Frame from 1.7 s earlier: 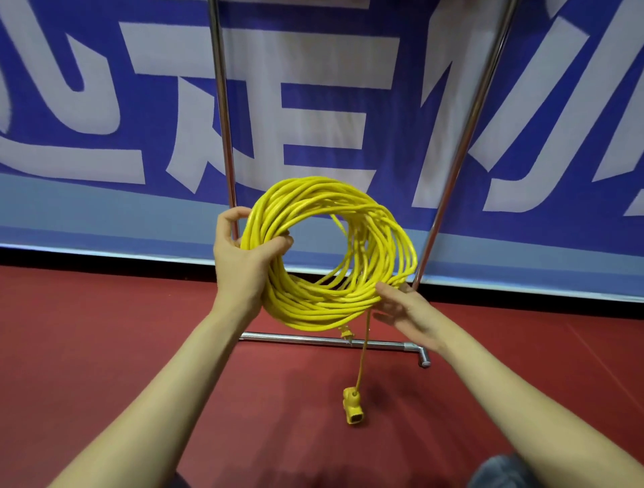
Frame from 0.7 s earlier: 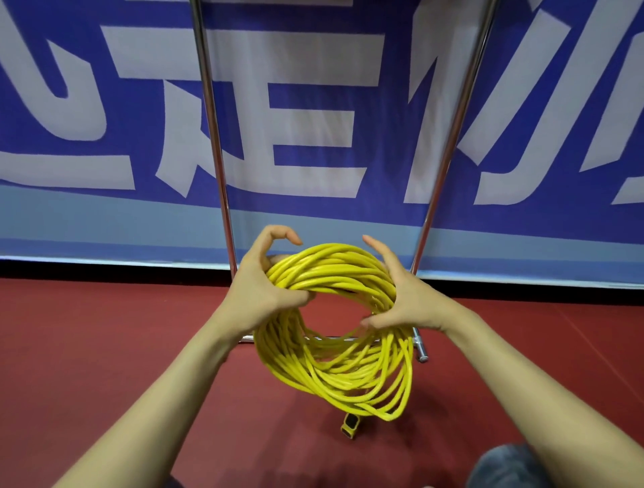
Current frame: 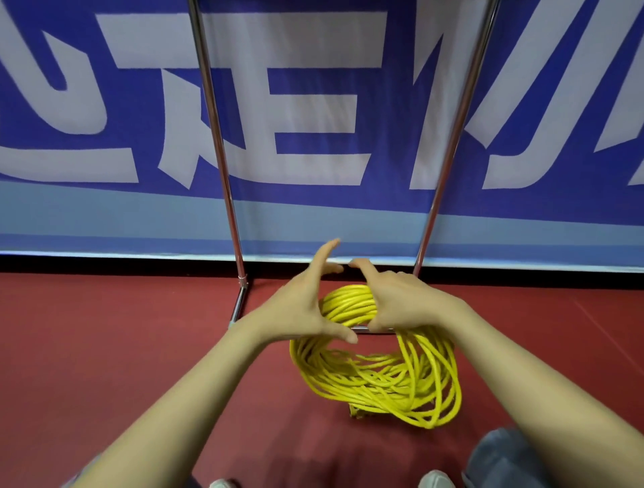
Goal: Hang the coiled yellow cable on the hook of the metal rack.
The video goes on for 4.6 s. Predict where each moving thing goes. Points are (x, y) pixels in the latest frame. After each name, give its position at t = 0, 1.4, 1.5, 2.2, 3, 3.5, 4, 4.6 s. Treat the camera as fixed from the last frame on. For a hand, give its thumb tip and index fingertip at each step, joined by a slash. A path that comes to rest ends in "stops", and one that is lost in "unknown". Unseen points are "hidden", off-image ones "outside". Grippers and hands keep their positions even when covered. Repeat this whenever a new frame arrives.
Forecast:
coiled yellow extension cable: (374, 355) (340, 325) (341, 324) (366, 355) (327, 319) (307, 311) (308, 281) (305, 272)
left hand: (358, 342)/(338, 242) (311, 292)/(299, 243) (311, 290)/(300, 243) (367, 345)/(355, 252) (305, 299)/(307, 240) (275, 282)/(269, 225) (278, 257)/(255, 213) (271, 251)/(244, 218)
right hand: (367, 325)/(349, 260) (363, 303)/(354, 252) (366, 300)/(355, 253) (361, 332)/(349, 267) (380, 279)/(365, 293) unknown

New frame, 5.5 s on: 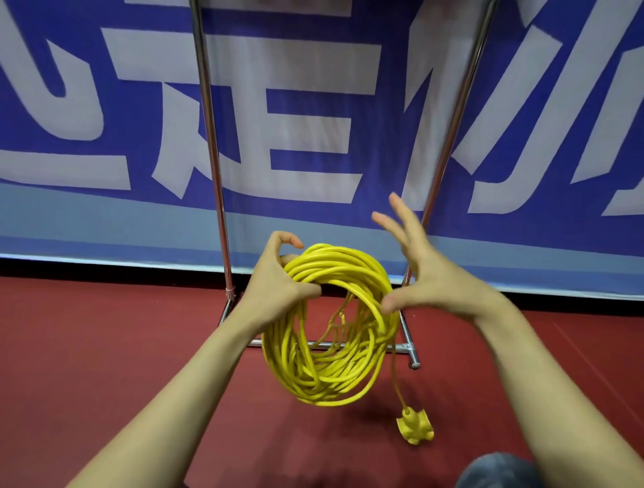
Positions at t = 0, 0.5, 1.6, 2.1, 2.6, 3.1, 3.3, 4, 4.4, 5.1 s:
coiled yellow extension cable: (330, 323) (357, 328) (371, 361) (347, 336) (338, 334) (344, 344) (349, 343) (368, 314) (391, 184) (359, 73)
left hand: (319, 293)/(303, 249) (337, 304)/(325, 257) (347, 330)/(352, 271) (305, 289)/(298, 245) (302, 296)/(286, 258) (308, 298)/(286, 263) (308, 301)/(293, 264) (321, 290)/(331, 221) (310, 109)/(301, 36) (316, 10)/outside
right hand: (367, 312)/(380, 203) (377, 323)/(374, 229) (362, 338)/(356, 281) (388, 347)/(364, 279) (376, 327)/(368, 274) (354, 337)/(364, 273) (370, 319)/(368, 273) (390, 261)/(378, 191) (415, 101)/outside (387, 36)/outside

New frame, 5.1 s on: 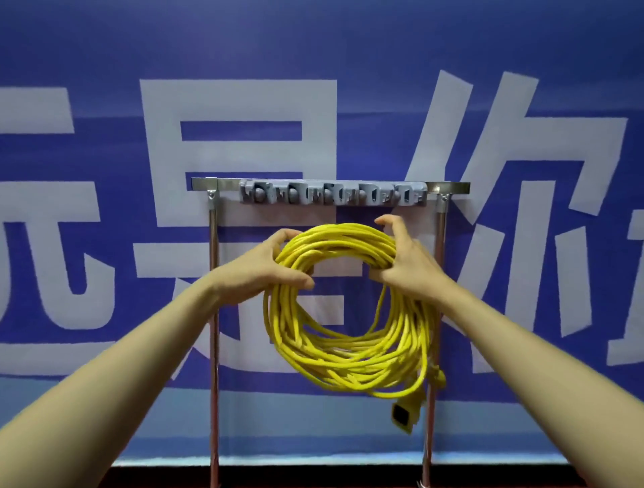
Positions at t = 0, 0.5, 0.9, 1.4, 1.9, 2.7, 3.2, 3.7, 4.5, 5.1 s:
coiled yellow extension cable: (351, 308) (341, 212) (337, 214) stops
left hand: (314, 283)/(314, 243) (309, 178)/(301, 165) (308, 180)/(303, 170) (306, 190)/(296, 168) (304, 193)/(311, 168) (305, 196)/(310, 171) (303, 190)/(304, 180) (304, 203)/(307, 196) (305, 195)/(306, 180) (304, 182)/(306, 180)
right hand: (369, 272)/(375, 224) (363, 188)/(368, 160) (358, 195)/(363, 161) (357, 199)/(361, 164) (357, 196)/(355, 164) (362, 187)/(357, 164) (359, 189)/(354, 164) (360, 191)/(355, 166) (351, 189)/(351, 172) (353, 187)/(364, 170)

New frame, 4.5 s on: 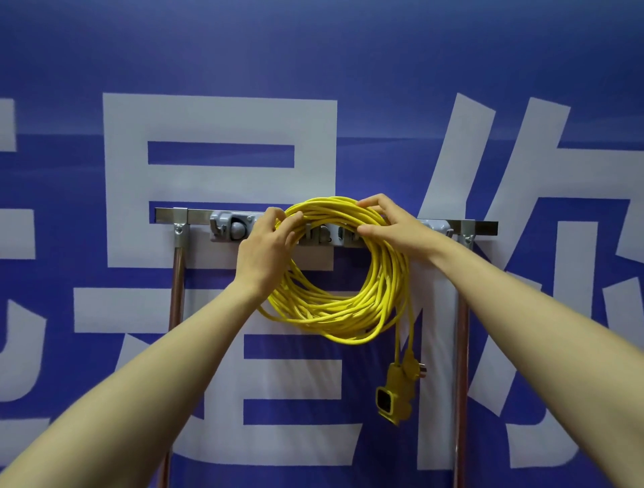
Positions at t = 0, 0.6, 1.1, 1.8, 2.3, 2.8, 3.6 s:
left hand: (295, 234)/(297, 214) (293, 217)/(297, 214) (294, 212)/(299, 210) (294, 237)/(297, 226) (288, 252)/(300, 224) (278, 262)/(286, 224) (301, 286)/(284, 228)
right hand: (356, 227)/(356, 205) (358, 224)/(372, 203) (366, 217)/(372, 202) (364, 219)/(369, 204) (365, 226)/(372, 208) (369, 220)/(365, 205) (376, 236)/(369, 206)

